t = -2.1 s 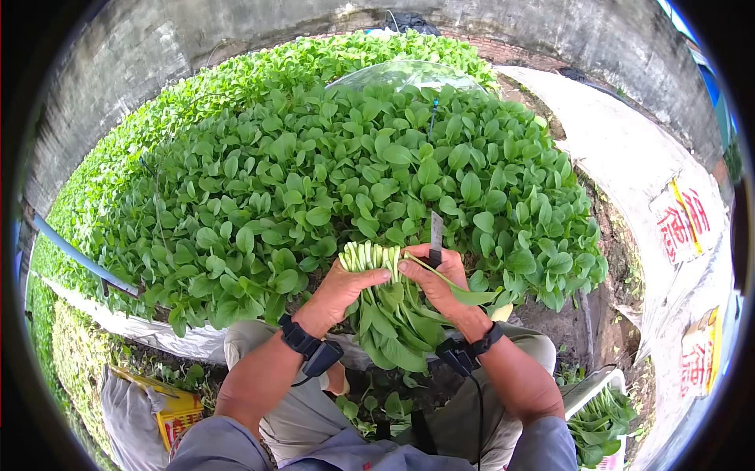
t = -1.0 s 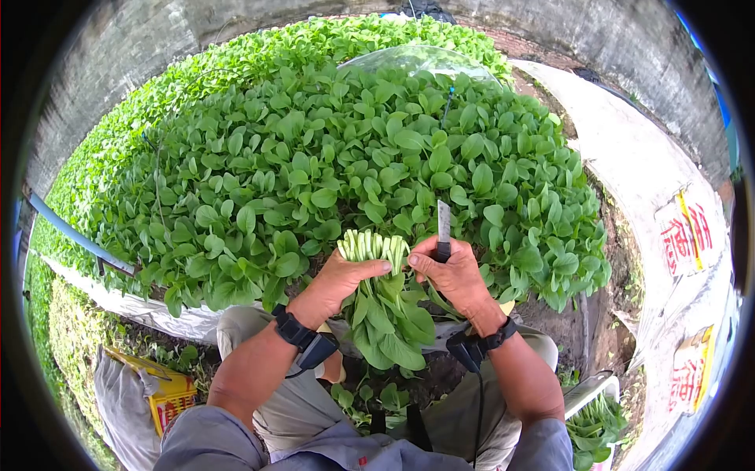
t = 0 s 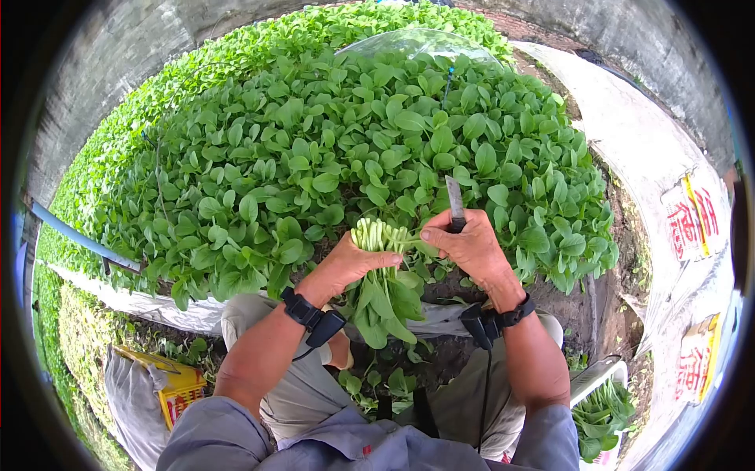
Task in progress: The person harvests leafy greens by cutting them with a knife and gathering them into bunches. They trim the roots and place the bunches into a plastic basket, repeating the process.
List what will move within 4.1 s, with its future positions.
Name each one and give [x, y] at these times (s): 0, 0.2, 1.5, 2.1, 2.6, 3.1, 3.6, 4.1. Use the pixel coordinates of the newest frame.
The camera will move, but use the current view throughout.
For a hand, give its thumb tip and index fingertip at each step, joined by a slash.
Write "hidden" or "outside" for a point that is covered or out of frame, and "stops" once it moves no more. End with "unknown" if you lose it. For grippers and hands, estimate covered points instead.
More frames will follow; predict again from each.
bunch of leafy greens: [381, 271] [376, 283] [339, 255] [341, 249] [352, 255] [379, 243] [407, 222] [398, 220]
black-handled knife: [455, 207] [489, 189] [342, 299] [412, 233] [416, 228] [401, 269] [426, 240] [427, 234]
left hand: [400, 257]/[401, 241] [395, 276]/[395, 261] [339, 247]/[340, 244] [357, 248]/[360, 238] [372, 250]/[379, 226] [377, 247]/[394, 232] [405, 223]/[404, 218] [399, 221]/[398, 213]
right hand: [424, 234]/[426, 236] [461, 210]/[466, 211] [341, 282]/[336, 283] [392, 233]/[392, 229] [389, 240]/[389, 238] [398, 273]/[400, 269] [424, 248]/[431, 238] [423, 239]/[429, 230]

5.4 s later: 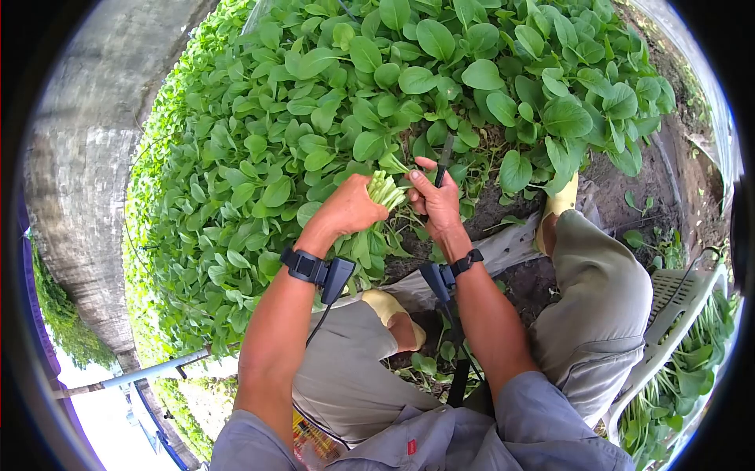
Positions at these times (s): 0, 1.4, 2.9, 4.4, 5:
bunch of leafy greens: [374, 212] [401, 187] [334, 247] [341, 202] [301, 249]
black-handled knife: [442, 166] [433, 178] [424, 150] [429, 158] [411, 154]
left hand: [383, 214]/[379, 202] [400, 192]/[411, 160] [347, 239]/[347, 210] [342, 202]/[347, 182] [308, 245]/[309, 212]
right hand: [414, 172]/[417, 163] [423, 196]/[426, 189] [412, 187]/[409, 183] [414, 164]/[403, 175] [380, 172]/[378, 170]

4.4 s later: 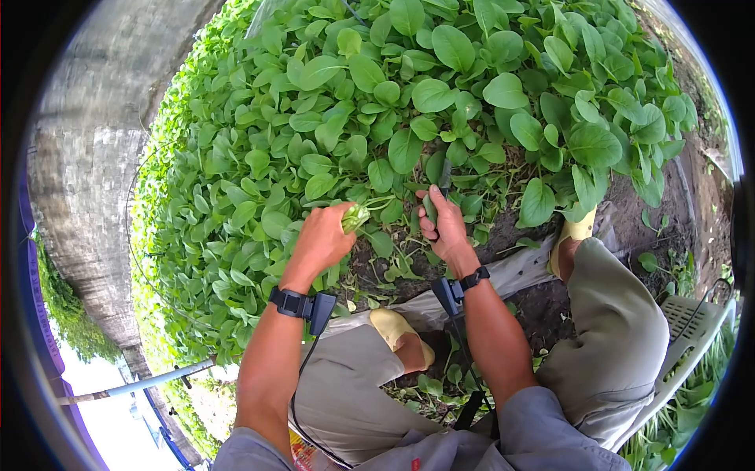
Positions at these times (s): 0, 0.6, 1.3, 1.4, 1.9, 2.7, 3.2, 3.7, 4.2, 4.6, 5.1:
bunch of leafy greens: [348, 230] [304, 285] [301, 289] [291, 282] [305, 259] [294, 302] [297, 304] [278, 309] [232, 381] [244, 374] [252, 380]
black-handled knife: [444, 180] [425, 181] [370, 235] [384, 247] [354, 247] [347, 246] [349, 245] [416, 216] [402, 259] [398, 245] [376, 270]
left hand: [348, 230]/[354, 208] [311, 282]/[312, 245] [312, 278]/[314, 261] [295, 278]/[293, 264] [303, 260]/[296, 233] [295, 305]/[299, 288] [297, 310]/[299, 293] [280, 310]/[281, 293] [230, 376]/[223, 349] [245, 370]/[233, 342] [254, 377]/[244, 344]
right hand: [427, 188]/[415, 198] [390, 202]/[388, 197] [364, 267]/[370, 267] [385, 257]/[393, 252] [362, 258]/[355, 242] [333, 257]/[331, 253] [332, 254]/[336, 258] [411, 238]/[414, 226] [376, 306]/[380, 285] [382, 287]/[383, 266] [370, 307]/[369, 292]

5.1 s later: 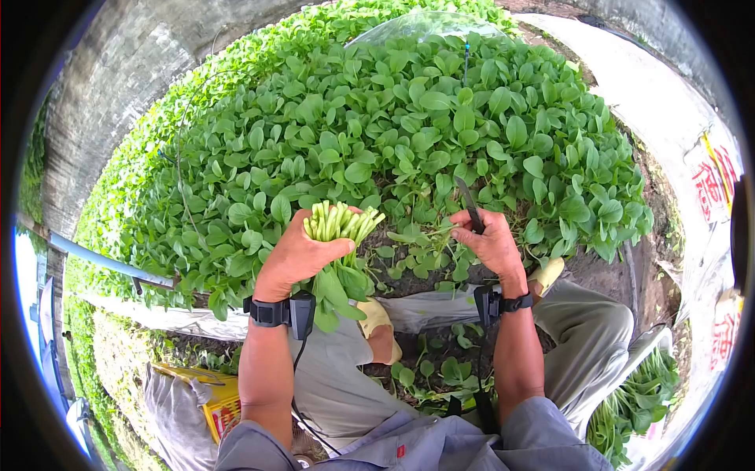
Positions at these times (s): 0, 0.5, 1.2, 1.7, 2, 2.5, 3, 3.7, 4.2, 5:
bunch of leafy greens: [337, 253] [376, 260] [393, 257] [374, 253] [333, 253] [313, 267] [317, 269] [363, 244] [417, 230] [469, 187]
black-handled knife: [471, 207] [453, 208] [435, 230] [422, 233] [393, 266] [378, 266] [364, 265] [408, 213] [476, 215] [481, 214]
left hand: [352, 246]/[355, 217] [391, 255]/[395, 228] [398, 236]/[402, 232] [385, 235]/[389, 238] [337, 254]/[333, 236] [312, 268]/[308, 264] [317, 272]/[314, 270] [372, 236]/[374, 222] [431, 225]/[433, 219] [468, 188]/[462, 184]
right hand: [453, 231]/[455, 223] [418, 237]/[421, 234] [415, 225]/[426, 231] [406, 234]/[402, 243] [394, 267]/[395, 259] [361, 260]/[353, 247] [368, 282]/[365, 277] [392, 232]/[394, 234] [470, 226]/[472, 224] [483, 229]/[479, 220]

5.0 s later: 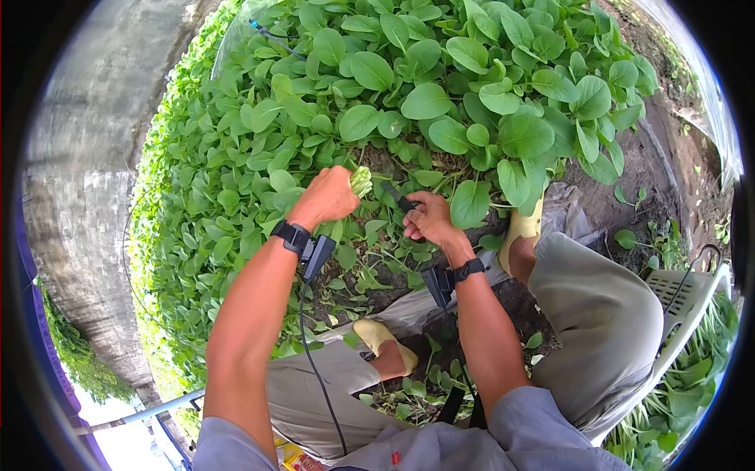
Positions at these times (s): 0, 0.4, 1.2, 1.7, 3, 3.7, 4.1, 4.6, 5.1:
bunch of leafy greens: [354, 191] [322, 285] [297, 334] [383, 286] [311, 346] [279, 356] [265, 350] [250, 352] hidden
black-handled knife: [401, 199] [390, 189] [323, 256] hidden [379, 215] [263, 296] [244, 327] outside hidden
left hand: [350, 197]/[345, 192] [324, 288]/[331, 257] [279, 321]/[296, 289] [392, 276]/[394, 265] [309, 337]/[307, 309] [258, 352]/[257, 329] [250, 331]/[242, 313] [216, 323]/[217, 297] outside
right hand: [411, 218]/[405, 205] [361, 214]/[357, 209] [304, 289]/[317, 283] [465, 215]/[466, 215] [366, 248]/[368, 244] [263, 315]/[264, 307] [238, 353]/[245, 306] [250, 382]/[222, 312] unknown

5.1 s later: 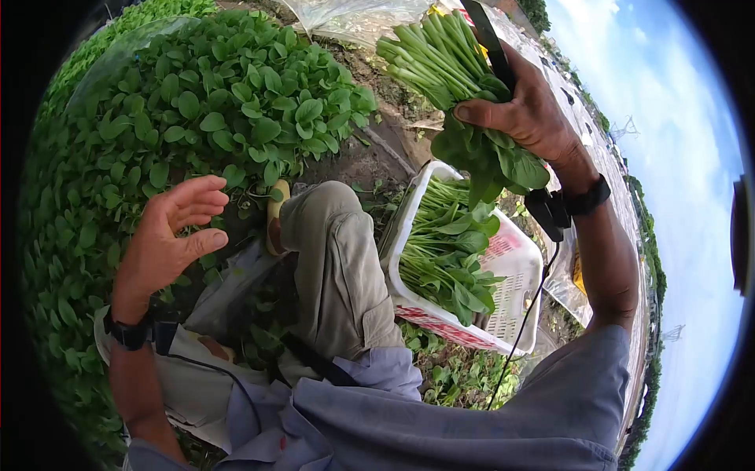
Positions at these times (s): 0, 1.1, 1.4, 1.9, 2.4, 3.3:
bunch of leafy greens: [472, 106] [445, 285] [445, 284] [435, 288] [443, 283] [435, 276]
black-handled knife: [490, 41] [447, 242] [447, 246] [449, 258] [471, 253] [449, 215]
left hand: [221, 229]/[217, 175] [407, 307]/[437, 237] [434, 309]/[432, 248] [409, 289]/[420, 247] [422, 295]/[414, 259] [443, 283]/[451, 259]
right hand: [460, 110]/[462, 48] [444, 285]/[444, 253] [443, 284]/[443, 253] [434, 285]/[437, 254] [454, 264]/[463, 242] [445, 227]/[440, 228]

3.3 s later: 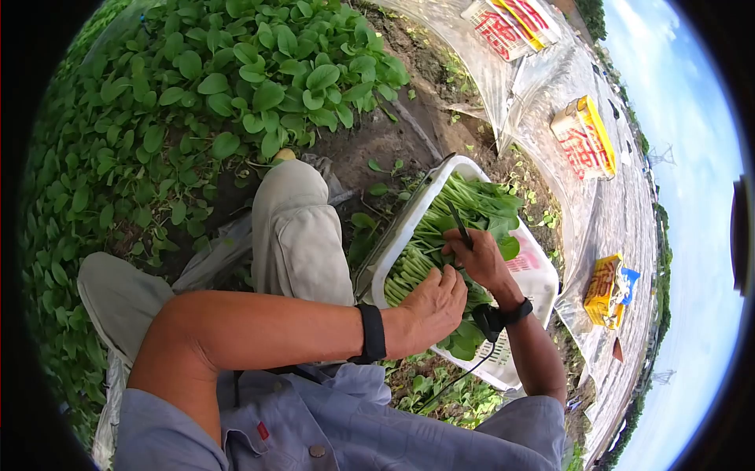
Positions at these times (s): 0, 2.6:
bunch of leafy greens: [431, 294] [443, 304]

